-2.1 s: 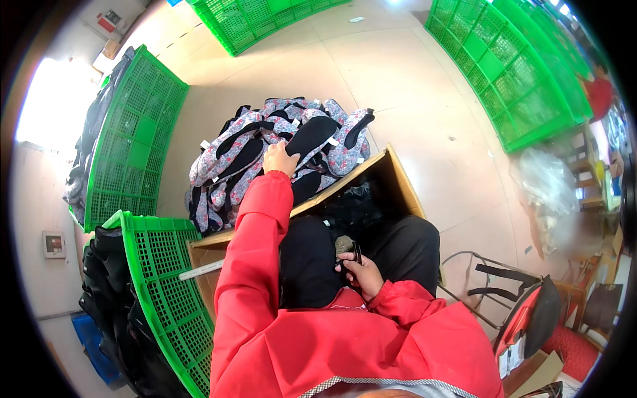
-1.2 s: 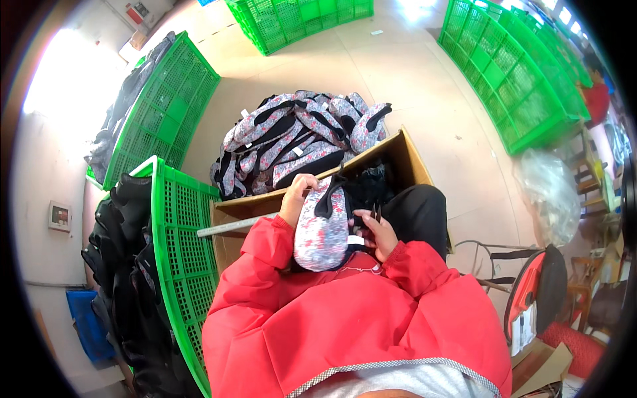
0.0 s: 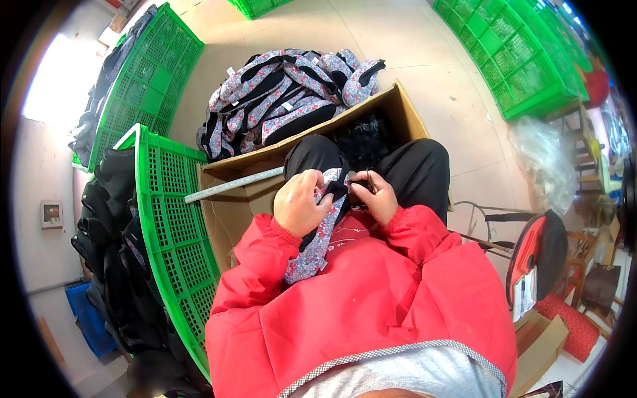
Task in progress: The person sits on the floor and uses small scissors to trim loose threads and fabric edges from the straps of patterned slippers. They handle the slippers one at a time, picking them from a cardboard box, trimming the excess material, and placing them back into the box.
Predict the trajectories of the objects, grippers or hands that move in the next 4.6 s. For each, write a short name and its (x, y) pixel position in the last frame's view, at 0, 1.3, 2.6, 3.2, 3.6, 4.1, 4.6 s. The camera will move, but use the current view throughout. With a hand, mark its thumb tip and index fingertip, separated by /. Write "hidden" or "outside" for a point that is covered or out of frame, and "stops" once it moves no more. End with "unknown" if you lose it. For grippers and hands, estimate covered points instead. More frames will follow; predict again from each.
small thread scissors: (369, 184) (344, 181) (358, 193) (353, 191) (353, 189) (353, 190) (358, 183)
left hand: (327, 195)/(320, 184) (330, 175)/(327, 179) (336, 197)/(336, 191) (338, 189)/(333, 182) (337, 184)/(334, 184) (329, 187)/(328, 186) (333, 189)/(332, 172)
right hand: (352, 187)/(352, 180) (351, 183)/(353, 181) (368, 195)/(362, 195) (364, 190)/(357, 195) (363, 188)/(358, 193) (364, 189)/(357, 194) (368, 183)/(362, 185)

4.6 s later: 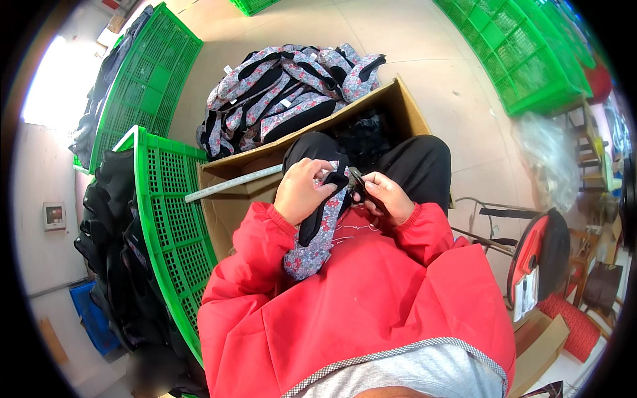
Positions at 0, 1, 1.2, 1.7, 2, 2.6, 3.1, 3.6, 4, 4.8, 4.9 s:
left hand: (332, 188)/(330, 170) (341, 167)/(343, 169) (347, 163)/(343, 169) (351, 168)/(349, 172) (351, 168)/(348, 172) (352, 168)/(350, 172) (353, 168)/(350, 172) (351, 155)/(351, 162) (332, 183)/(345, 171) (331, 179)/(333, 173) (329, 179)/(333, 172)
right hand: (368, 182)/(361, 184) (370, 181)/(363, 181) (368, 182)/(362, 184) (361, 180)/(359, 184) (358, 179)/(358, 183) (357, 177)/(358, 183) (357, 178)/(358, 182) (365, 175)/(364, 180) (375, 182)/(367, 184) (350, 195)/(351, 186) (348, 195)/(351, 186)

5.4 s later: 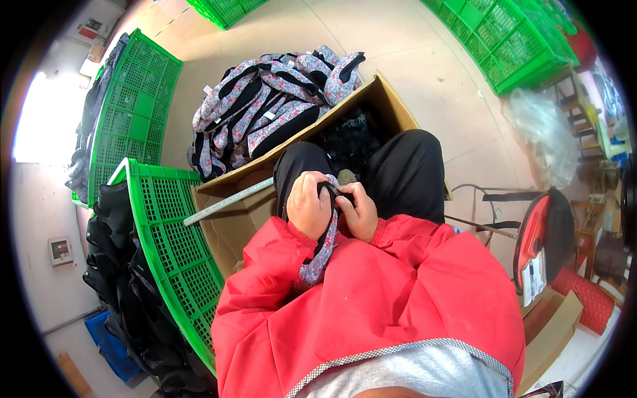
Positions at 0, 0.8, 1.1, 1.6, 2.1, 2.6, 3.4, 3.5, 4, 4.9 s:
floral slipper with black sole: (324, 233) (322, 235) (328, 216) (332, 216) (321, 237) (313, 235) (332, 242) (335, 237) (327, 221) (322, 224)
small thread scissors: (345, 193) (340, 180) (328, 140) (342, 158) (336, 186) (337, 186) (319, 200) (318, 194) (356, 181) (347, 194)
left hand: (322, 187)/(323, 183) (316, 193)/(312, 174) (312, 165)/(304, 145) (320, 185)/(320, 163) (309, 212)/(313, 203) (299, 215)/(301, 207) (309, 255)/(332, 223) (316, 251)/(335, 215) (319, 183)/(317, 184) (305, 202)/(299, 191)
right hand: (338, 198)/(342, 191) (329, 194)/(341, 177) (327, 159)/(334, 139) (346, 174)/(343, 163) (338, 207)/(329, 203) (323, 206)/(320, 203) (311, 208)/(314, 217) (310, 208)/(311, 211) (343, 189)/(341, 187) (334, 206)/(336, 197)

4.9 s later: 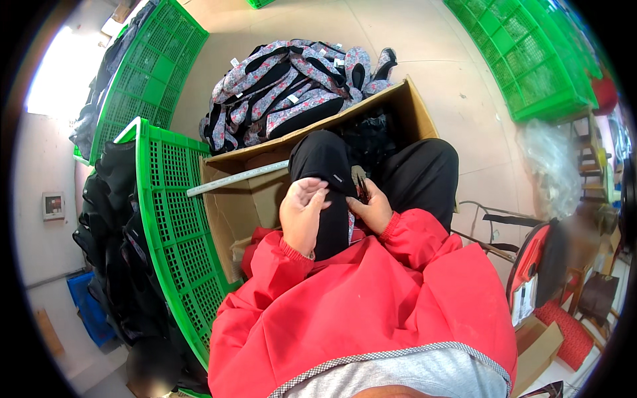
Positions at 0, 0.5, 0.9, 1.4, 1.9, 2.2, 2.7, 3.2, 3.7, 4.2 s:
floral slipper with black sole: (333, 215) (325, 211) (326, 209) (326, 209) (326, 207) (326, 206) (326, 204) (326, 202) (325, 207) (316, 209)
small thread scissors: (361, 189) (359, 187) (361, 186) (345, 178) (343, 177) (342, 176) (348, 183) (367, 184) (365, 186) (357, 190)
left hand: (322, 190)/(317, 178) (318, 172)/(323, 167) (320, 169)/(321, 168) (323, 165)/(324, 164) (330, 166)/(327, 163) (331, 165)/(328, 162) (345, 125)/(347, 121) (302, 146)/(302, 143) (305, 199)/(298, 197) (281, 196)/(282, 194)
right hand: (347, 199)/(350, 191) (345, 199)/(350, 193) (348, 200)/(354, 188) (349, 188)/(353, 178) (344, 184)/(349, 177) (344, 183)/(348, 178) (345, 191)/(348, 178) (346, 194)/(355, 182) (344, 202)/(354, 186) (341, 202)/(347, 188)

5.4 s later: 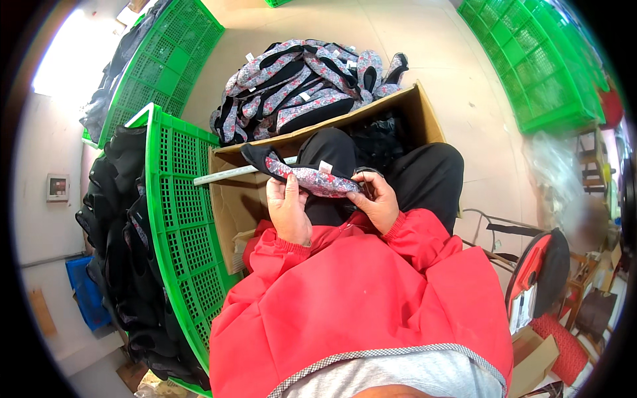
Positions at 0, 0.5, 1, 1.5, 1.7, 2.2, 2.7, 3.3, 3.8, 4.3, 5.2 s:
floral slipper with black sole: (304, 176) (315, 169) (312, 172) (307, 182) (307, 180) (303, 180) (303, 180) (303, 179) (342, 172) (335, 190) (337, 169)
small thread scissors: (366, 187) (369, 191) (369, 191) (373, 194) (372, 185) (356, 182) (352, 182) (359, 191) (394, 173) (389, 172) (406, 165)
left hand: (290, 177)/(288, 170) (337, 190)/(332, 178) (338, 179)/(336, 176) (343, 173)/(340, 171) (342, 174)/(340, 173) (340, 176)/(341, 174) (341, 177)/(340, 175) (345, 171)/(345, 169) (335, 152)/(341, 136) (326, 195)/(322, 176) (344, 204)/(359, 187)
right hand: (350, 194)/(355, 179) (348, 198)/(357, 185) (351, 200)/(359, 186) (358, 204)/(360, 186) (365, 195)/(359, 175) (362, 190)/(353, 178) (358, 190)/(349, 178) (352, 208)/(351, 183) (378, 177)/(368, 169) (378, 176)/(374, 181) (393, 164)/(382, 155)

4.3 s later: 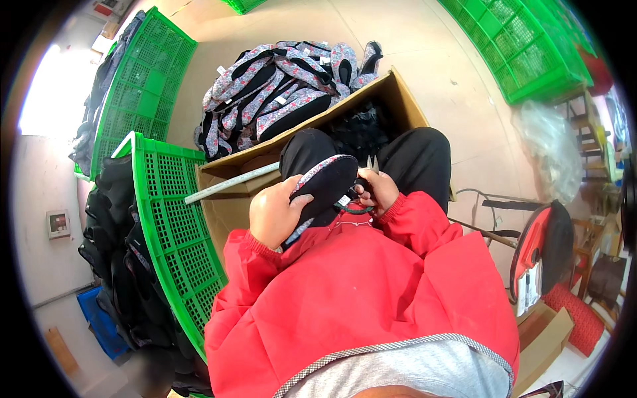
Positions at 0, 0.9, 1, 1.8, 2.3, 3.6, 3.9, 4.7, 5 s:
floral slipper with black sole: (318, 191) (315, 172) (322, 162) (351, 179) (336, 183) (320, 163) (313, 160) (301, 162) (302, 162)
small thread scissors: (372, 165) (386, 156) (396, 153) (380, 197) (347, 198) (335, 126) (332, 123) (328, 152) (329, 154)
left hand: (309, 198)/(303, 180) (325, 206)/(338, 187) (334, 203)/(343, 182) (345, 180)/(347, 188) (322, 190)/(317, 195) (324, 183)/(306, 175) (313, 178)/(299, 169) (278, 180)/(274, 175) (308, 182)/(297, 163)
right hand: (362, 171)/(358, 176) (372, 157)/(361, 150) (378, 157)/(371, 144) (362, 208)/(363, 185) (337, 212)/(335, 196) (317, 141)/(313, 143) (311, 137)/(308, 138) (311, 157)/(308, 158) (311, 165)/(311, 160)

